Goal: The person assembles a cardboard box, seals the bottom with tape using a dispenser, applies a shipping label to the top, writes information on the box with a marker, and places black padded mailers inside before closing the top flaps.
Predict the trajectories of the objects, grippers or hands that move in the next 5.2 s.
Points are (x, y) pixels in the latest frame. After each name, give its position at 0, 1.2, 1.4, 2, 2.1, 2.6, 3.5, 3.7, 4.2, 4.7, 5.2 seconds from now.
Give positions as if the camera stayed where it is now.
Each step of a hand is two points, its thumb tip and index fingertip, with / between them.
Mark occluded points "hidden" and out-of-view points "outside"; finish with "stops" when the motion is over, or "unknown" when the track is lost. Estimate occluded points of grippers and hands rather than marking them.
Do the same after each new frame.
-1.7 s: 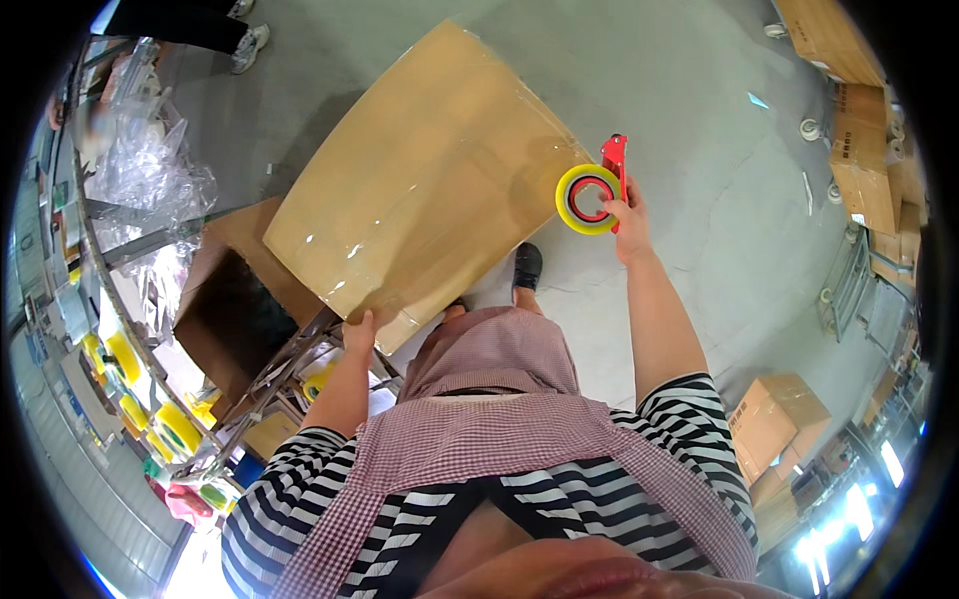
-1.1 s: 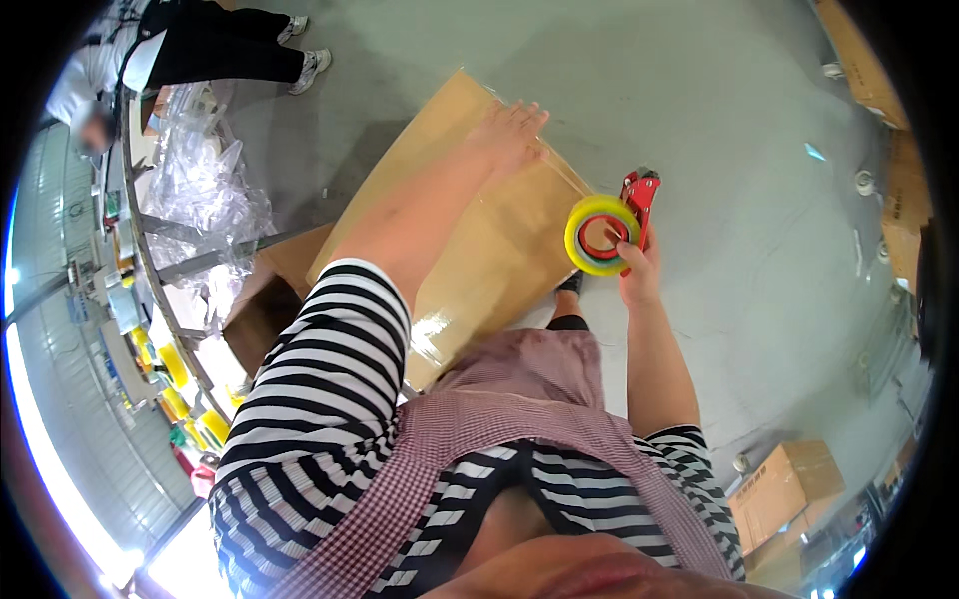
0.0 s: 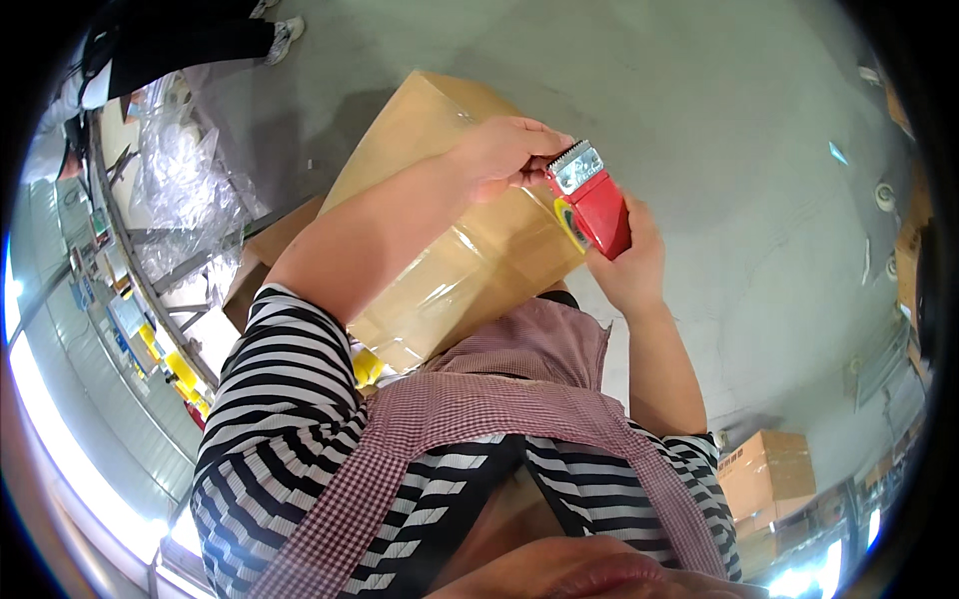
large taped cardboard box: (450, 225) (443, 222) (442, 214) (455, 189) (465, 165) (541, 147) (616, 151) (605, 166) (568, 147) (487, 148) (548, 165)
red tape dispenser with yellow roll: (589, 210) (558, 325) (549, 308) (585, 296) (578, 339) (537, 288) (619, 351) (590, 327) (580, 288) (648, 208) (523, 343)
left hand: (571, 134)/(570, 150) (313, 207)/(302, 206) (352, 312)/(352, 320) (425, 266)/(459, 275) (438, 228)/(475, 245) (526, 186)/(539, 229) (672, 248)/(644, 252) (662, 285)/(640, 283) (424, 113)/(392, 93) (434, 233)/(453, 239) (559, 204)/(547, 225)
right hand: (590, 236)/(614, 185) (569, 336)/(577, 294) (560, 317)/(575, 278) (600, 301)/(595, 257) (590, 345)/(590, 301) (543, 304)/(571, 269) (621, 363)/(647, 327) (587, 345)/(619, 318) (570, 305)/(601, 288) (640, 237)/(665, 199) (531, 356)/(548, 309)

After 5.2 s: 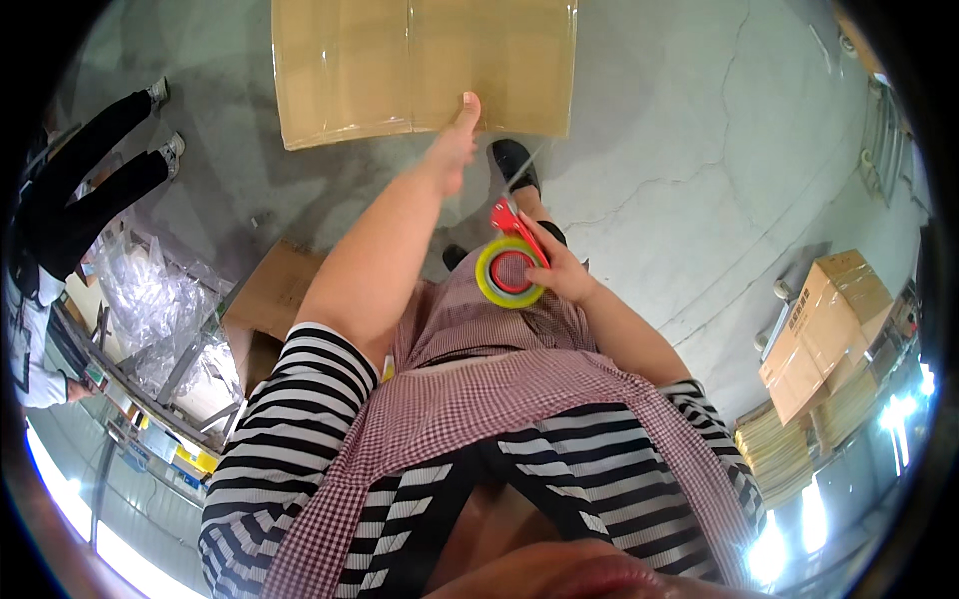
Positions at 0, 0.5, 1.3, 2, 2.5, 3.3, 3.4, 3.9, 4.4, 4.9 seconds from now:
large taped cardboard box: (424, 63) (416, 74) (424, 60) (272, 119) (224, 223) (177, 437) stops
red tape dispenser with yellow roll: (512, 265) (498, 190) (508, 229) outside (398, 133) (437, 106) (367, 221) (382, 533) (425, 524) (415, 541)
left hand: (460, 95)/(474, 135) (319, 121)/(278, 135) (343, 115)/(294, 126) (518, 236)/(504, 212) (362, 260)/(319, 244) (402, 351)/(391, 320) (363, 407)/(372, 363) (404, 550)/(386, 540) (435, 536)/(448, 534) (357, 532)/(356, 533)
right hand: (529, 275)/(521, 215) (513, 194)/(480, 150) (519, 228)/(501, 189) unknown

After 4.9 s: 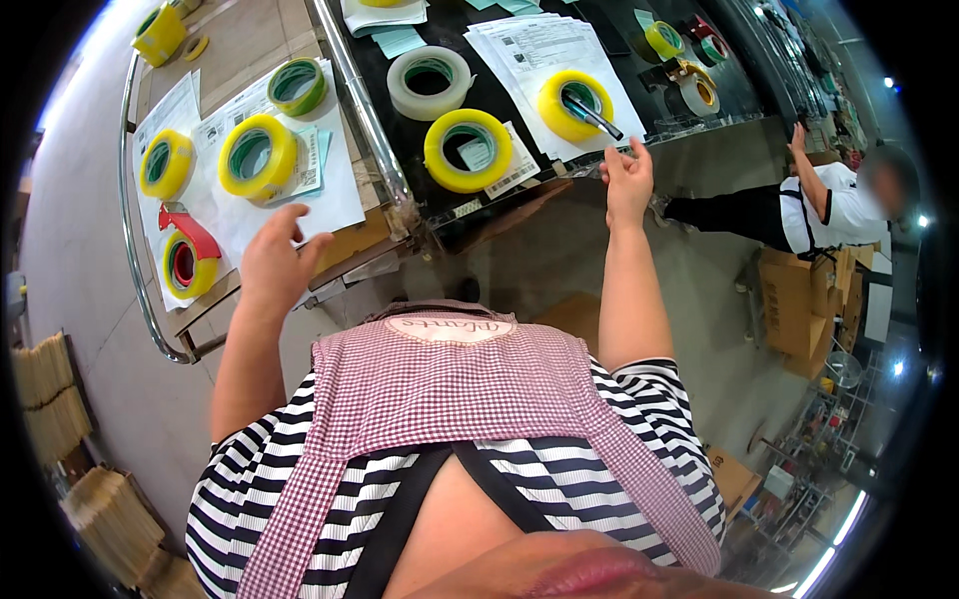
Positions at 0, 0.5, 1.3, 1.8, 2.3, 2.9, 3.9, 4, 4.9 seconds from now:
black marker: (593, 118) (627, 105) (600, 193) (571, 193) (578, 209) (539, 150) (541, 143) (548, 140) (645, 172)
white shipping label: (509, 162) (509, 162) (509, 162) (509, 162) (509, 162) (509, 162) (510, 157) (512, 156) (598, 147)
left hand: (321, 238)/(303, 213) (417, 248)/(403, 217) (435, 233)/(436, 206) (408, 239)/(413, 213) (415, 235)/(421, 208) (463, 197)/(476, 172) (455, 164)/(454, 137) (454, 165)/(454, 137) (450, 180)/(463, 159)
right hand: (615, 152)/(623, 143) (658, 115)/(652, 114) (564, 211)/(570, 199) (541, 211)/(546, 201) (538, 223)/(546, 217) (532, 173)/(545, 163) (526, 170)/(538, 169) (531, 170)/(542, 169) (599, 178)/(615, 182)

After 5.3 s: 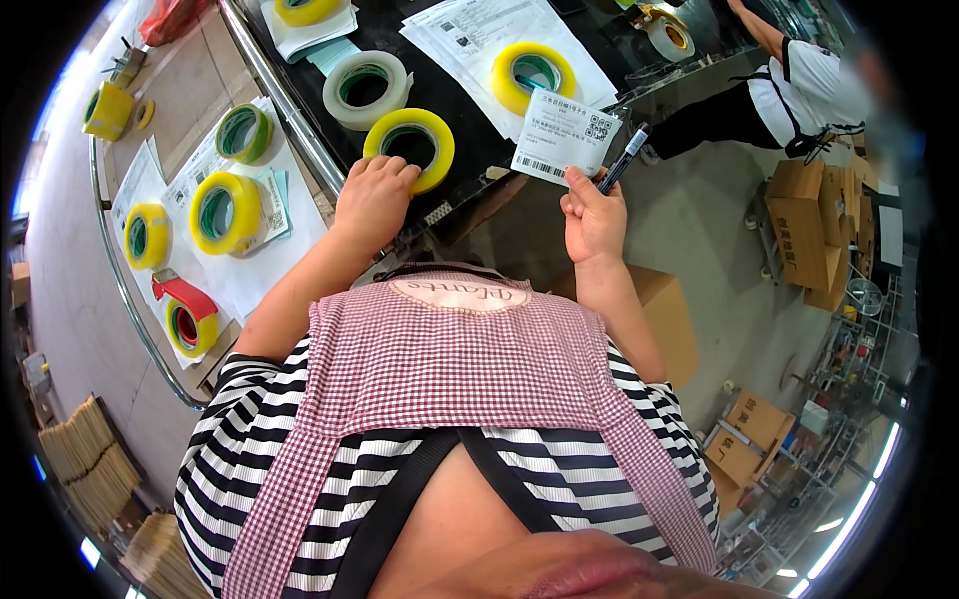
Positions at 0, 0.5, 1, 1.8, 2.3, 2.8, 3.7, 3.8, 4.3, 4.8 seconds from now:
black marker: (623, 160) (612, 154) (569, 136) (555, 119) (553, 116) (563, 114) (556, 154) (558, 168) (623, 235) (678, 376)
white shipping label: (565, 139) (555, 138) (500, 133) (480, 118) (475, 115) (479, 112) (474, 155) (477, 164) (558, 219) (654, 373)
left hand: (405, 193)/(414, 170) (409, 195)/(416, 174) (412, 193)/(418, 179) (415, 194)/(421, 181) (416, 194)/(422, 179) (417, 197)/(424, 178) (428, 198)/(434, 168) (430, 204)/(437, 177) (503, 255)/(503, 251) (597, 380)/(595, 376)
right hand: (571, 168)/(589, 170) (562, 168)/(581, 168) (517, 164)/(537, 154) (507, 149)/(526, 142) (504, 148)/(522, 139) (512, 144)/(529, 139) (509, 180)/(528, 177) (512, 188)/(531, 186) (570, 245)/(584, 245) (642, 374)/(651, 373)

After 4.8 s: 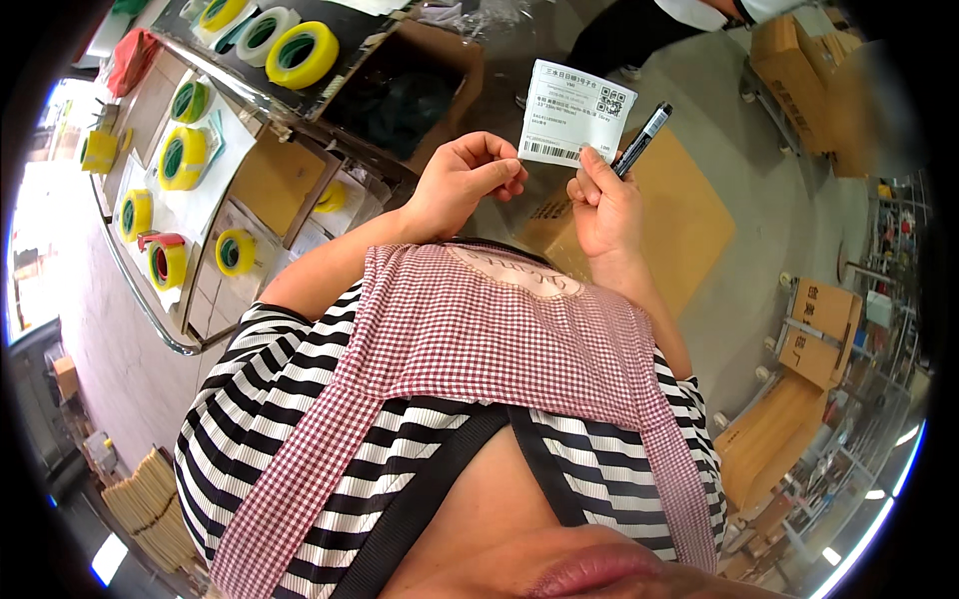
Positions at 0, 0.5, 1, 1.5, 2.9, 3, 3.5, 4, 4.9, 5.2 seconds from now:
black marker: (640, 142) (727, 220) (735, 209) (708, 188) (697, 179) (718, 177) (677, 174) (669, 174) (685, 223) (714, 238)
white shipping label: (574, 115) (684, 187) (690, 174) (672, 166) (671, 156) (655, 152) (653, 169) (649, 173) (646, 221) (672, 221)
light blue label backing paper: hidden hidden hidden hidden hidden hidden hidden (641, 142) (431, 88) (412, 84)
left hand: (514, 161)/(513, 161) (621, 213)/(620, 211) (625, 196)/(631, 191) (633, 198)/(632, 199) (640, 183)/(638, 182) (641, 165)/(637, 166) (651, 174)/(648, 172) (653, 186)/(653, 176) (396, 85)/(398, 84) (447, 96)/(447, 99)
right hand: (587, 152)/(602, 152) (681, 220)/(688, 219) (696, 212)/(700, 214) (671, 196)/(674, 199) (673, 188)/(670, 184) (689, 183)/(684, 176) (661, 190)/(660, 181) (659, 188)/(659, 183) (667, 225)/(667, 228) (685, 239)/(686, 241)

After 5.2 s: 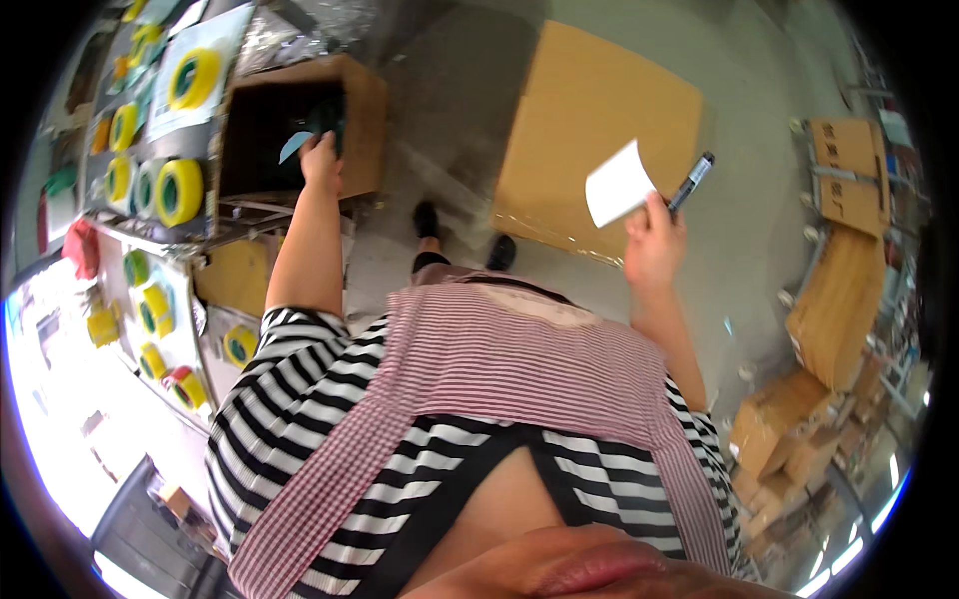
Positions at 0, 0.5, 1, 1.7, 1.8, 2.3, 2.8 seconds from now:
black marker: (688, 184) (619, 219) (637, 179) (634, 172) (630, 161) (635, 190) (631, 189)
white shipping label: (619, 184) (577, 186) (598, 180) stops
left hand: (334, 137)/(337, 137) (571, 179)/(575, 177) (549, 180)/(547, 167) (582, 219)/(599, 180) (581, 222)/(601, 187) (550, 236)/(571, 194) (549, 232)/(568, 189)
right hand: (648, 196)/(650, 199) (588, 224)/(603, 216) (612, 190)/(616, 195) (612, 184)/(629, 193) (614, 175)/(631, 186) (618, 186)/(610, 194) (621, 176)/(608, 164)

